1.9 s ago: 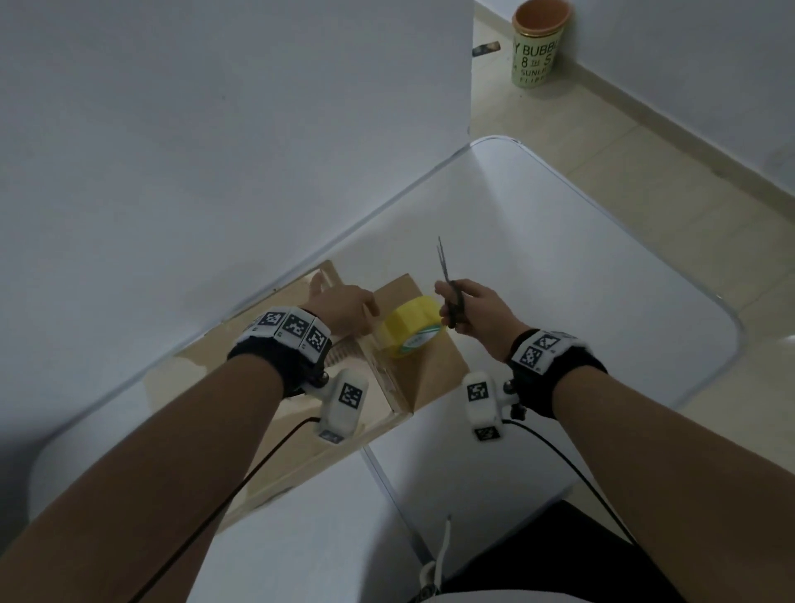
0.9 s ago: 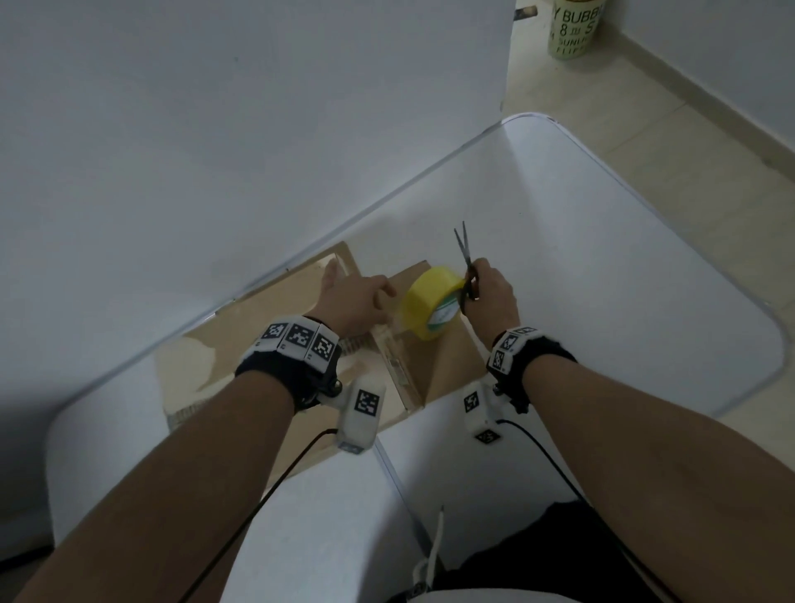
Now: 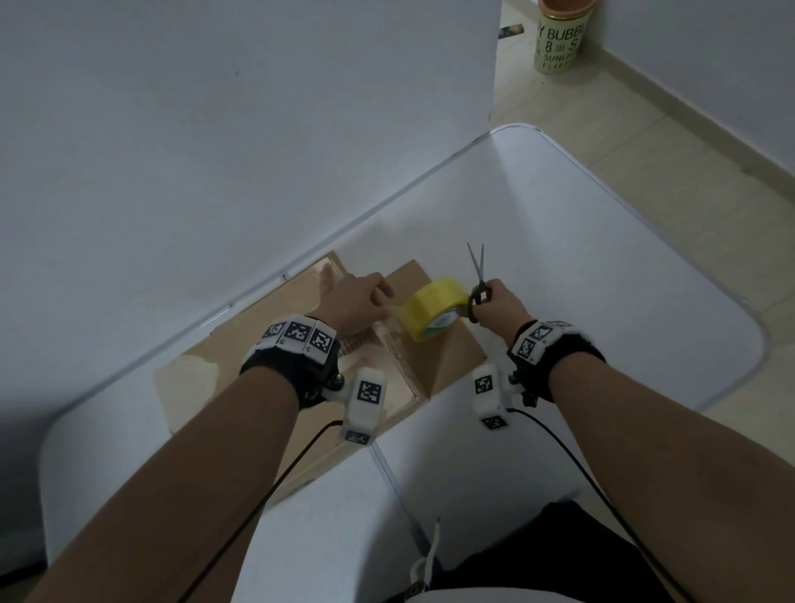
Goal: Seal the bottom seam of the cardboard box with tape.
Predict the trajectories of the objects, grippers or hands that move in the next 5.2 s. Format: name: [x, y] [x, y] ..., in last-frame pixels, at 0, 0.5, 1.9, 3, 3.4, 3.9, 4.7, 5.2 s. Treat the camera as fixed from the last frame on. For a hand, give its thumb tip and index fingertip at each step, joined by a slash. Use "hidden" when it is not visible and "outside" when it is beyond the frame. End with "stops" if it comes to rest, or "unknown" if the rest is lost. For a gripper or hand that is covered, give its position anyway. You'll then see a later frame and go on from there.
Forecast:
yellow tape roll: [432, 308] [434, 308] [436, 309] [470, 263] [468, 270] [468, 279] stops
black-handled scissors: [479, 285] [450, 332] [439, 338] [474, 226] [488, 217] [539, 311] [501, 317] [501, 317]
left hand: [391, 306]/[390, 296] [392, 304]/[392, 298] [379, 312]/[383, 299] [384, 307]/[388, 300] [383, 308]/[389, 299] [381, 307]/[390, 299] [383, 305]/[390, 298] [340, 308]/[353, 284]
right hand: [462, 307]/[476, 294] [447, 327]/[441, 344] [428, 347]/[443, 358] [480, 256]/[477, 231] [488, 242]/[483, 220] [534, 311]/[540, 327] [385, 321]/[383, 328] [381, 320]/[385, 325]

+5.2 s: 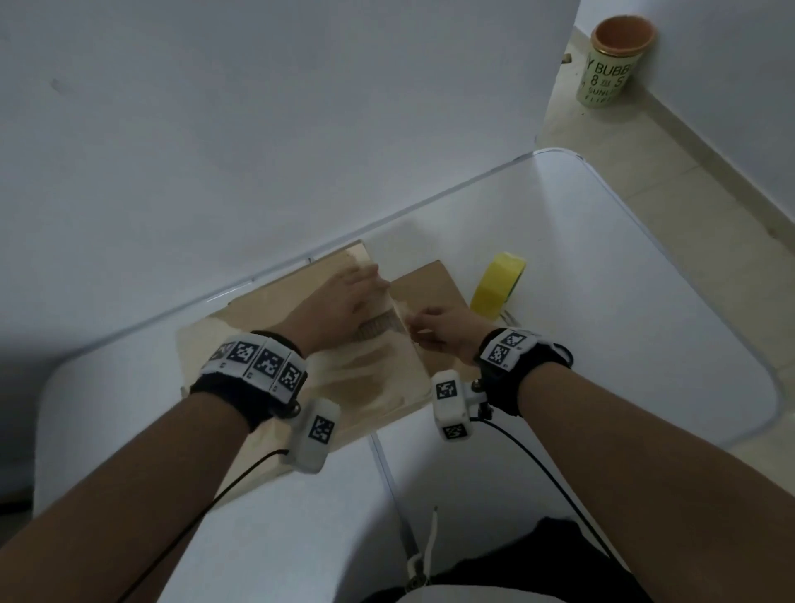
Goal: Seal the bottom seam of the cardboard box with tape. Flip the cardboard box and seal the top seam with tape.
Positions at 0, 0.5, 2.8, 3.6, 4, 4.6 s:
brown cardboard box: [311, 357] [311, 357] [287, 406] [351, 387] [349, 394] [356, 386]
left hand: [370, 298]/[385, 277] [385, 323]/[401, 321] [180, 467]/[164, 467] [253, 410]/[231, 372] [281, 333]/[281, 304] [357, 261]/[372, 241]
right hand: [406, 317]/[410, 322] [417, 349]/[417, 353] [348, 390]/[364, 376] [401, 399]/[431, 405] [515, 334]/[514, 350] [517, 257]/[514, 281]

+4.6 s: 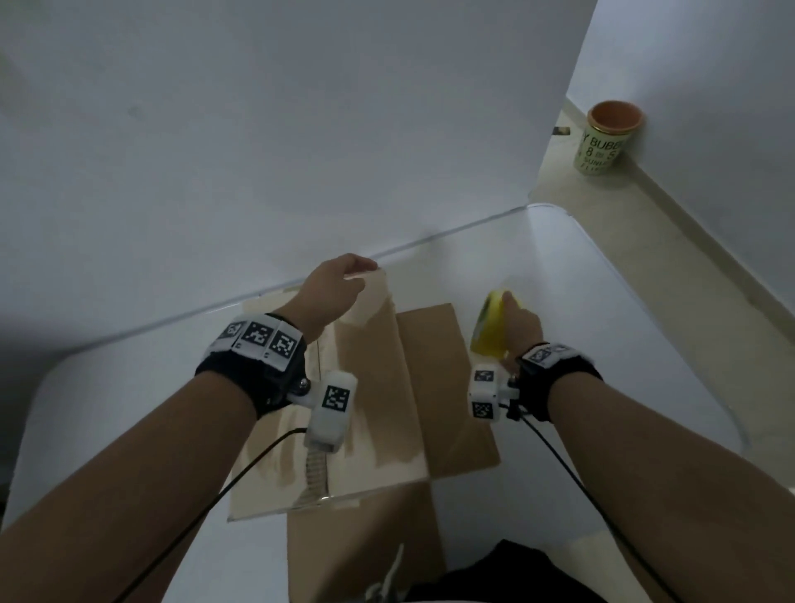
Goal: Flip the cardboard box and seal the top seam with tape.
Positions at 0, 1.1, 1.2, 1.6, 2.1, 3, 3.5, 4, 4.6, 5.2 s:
yellow tape roll: [492, 324] [368, 385] [362, 391] [357, 402] [355, 396] [358, 390] [361, 394] [344, 403] [312, 403] [275, 434]
brown cardboard box: [345, 398] [331, 419] stops
left hand: [359, 280]/[374, 264] [338, 339]/[337, 337] [327, 333]/[328, 341] [328, 361]/[318, 353] [329, 346]/[325, 361] [326, 341]/[329, 342] [314, 360]/[322, 356] [306, 384]/[306, 380] [279, 358]/[272, 351] [260, 388]/[270, 395]
right hand: [503, 292]/[500, 315] [351, 323]/[395, 362] [344, 322]/[389, 368] [329, 340]/[372, 383] [335, 342]/[378, 382] [335, 335]/[379, 376] [332, 338]/[374, 374] [315, 348]/[365, 378] [307, 370]/[346, 397] [316, 421]/[310, 393]

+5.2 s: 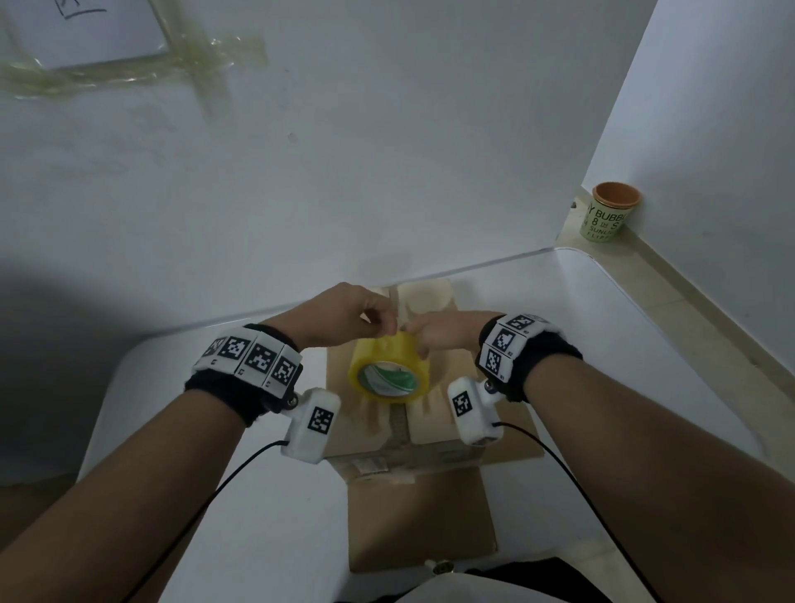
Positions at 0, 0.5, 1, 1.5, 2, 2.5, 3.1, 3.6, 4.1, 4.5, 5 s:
yellow tape roll: [390, 368] [409, 370] [417, 357] [429, 359] [438, 361] [418, 376] [402, 415] [400, 458] [441, 449] [450, 469] [472, 460]
left hand: [380, 331]/[390, 335] [353, 350]/[364, 344] [369, 342]/[372, 355] [370, 348]/[373, 354] [383, 335]/[378, 342] [356, 360]/[354, 356] [343, 392]/[339, 382] [297, 414]/[289, 408] [309, 449]/[300, 442] [312, 458]/[306, 453] [299, 455]/[293, 449]
right hand: [418, 364]/[404, 352] [381, 346]/[411, 363] [378, 350]/[421, 343] [386, 352]/[427, 345] [395, 346]/[435, 345] [375, 359]/[410, 353] [373, 412]/[407, 410] [381, 436]/[397, 442] [403, 454]/[435, 428] [421, 456]/[440, 447] [449, 438]/[463, 439]

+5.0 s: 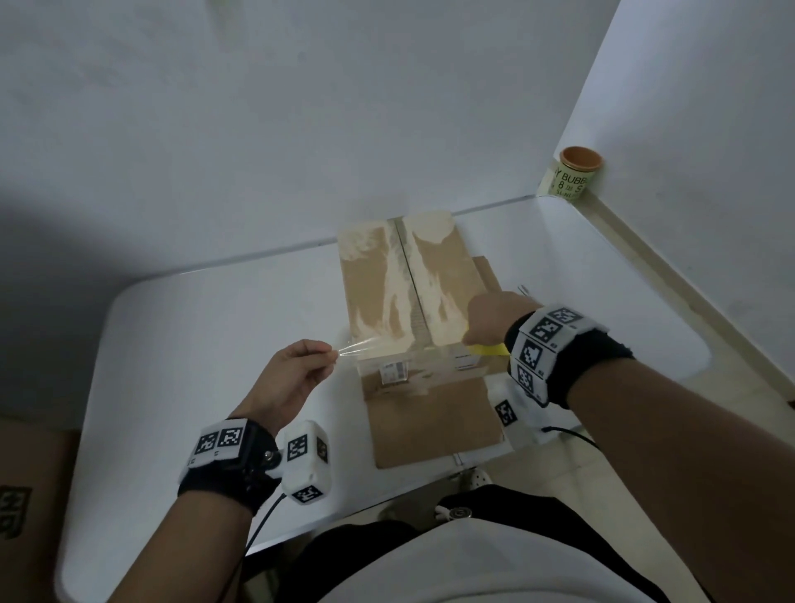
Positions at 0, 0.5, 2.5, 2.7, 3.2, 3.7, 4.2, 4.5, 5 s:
yellow tape roll: [493, 348] hidden [449, 352] [453, 347] [445, 352] [445, 351] [443, 349] stops
left hand: [333, 357]/[329, 350] [338, 368]/[323, 361] [398, 355]/[388, 344] [402, 360]/[399, 339] [417, 349]/[401, 337] [342, 329]/[341, 342] [331, 369]/[334, 369] [334, 359]/[336, 361] [345, 344]/[352, 343]
right hand: [473, 330]/[484, 333] [457, 329]/[466, 339] [426, 333]/[440, 332] [431, 344]/[444, 337] [419, 335]/[431, 328] [419, 346]/[431, 337] [424, 350]/[433, 344] [422, 353]/[437, 344] [417, 335]/[428, 329]

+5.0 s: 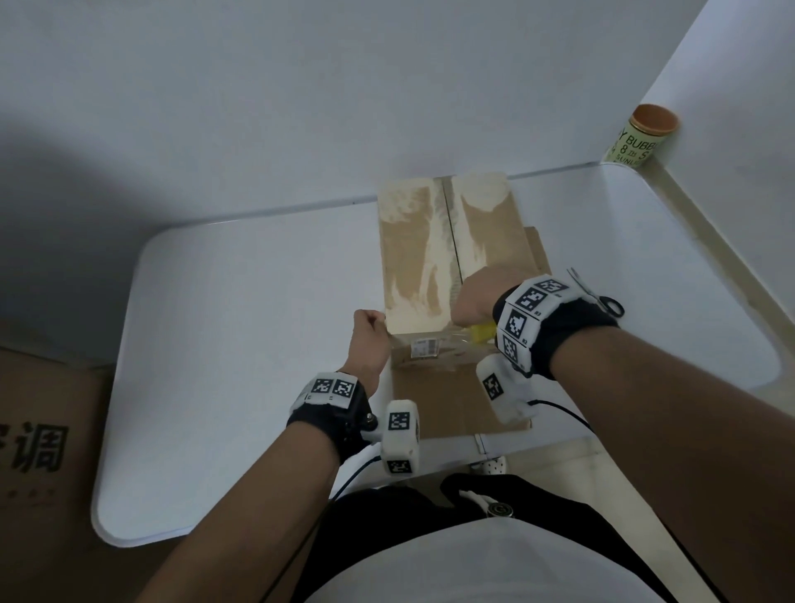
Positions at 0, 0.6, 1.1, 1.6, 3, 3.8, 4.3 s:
yellow tape roll: [484, 332] [482, 329] [491, 323] [518, 333] [621, 319] [584, 298] [577, 288]
left hand: [375, 319]/[382, 319] [364, 316]/[382, 326] [423, 284]/[397, 264] [459, 334]/[455, 315] [463, 333]/[454, 305] [454, 334]/[451, 303] [483, 330]/[478, 289]
right hand: [455, 320]/[467, 315] [461, 322]/[478, 318] [461, 299]/[474, 293] [488, 330]/[500, 311] [598, 312]/[623, 309] [580, 302]/[595, 306] [571, 289]/[579, 296]

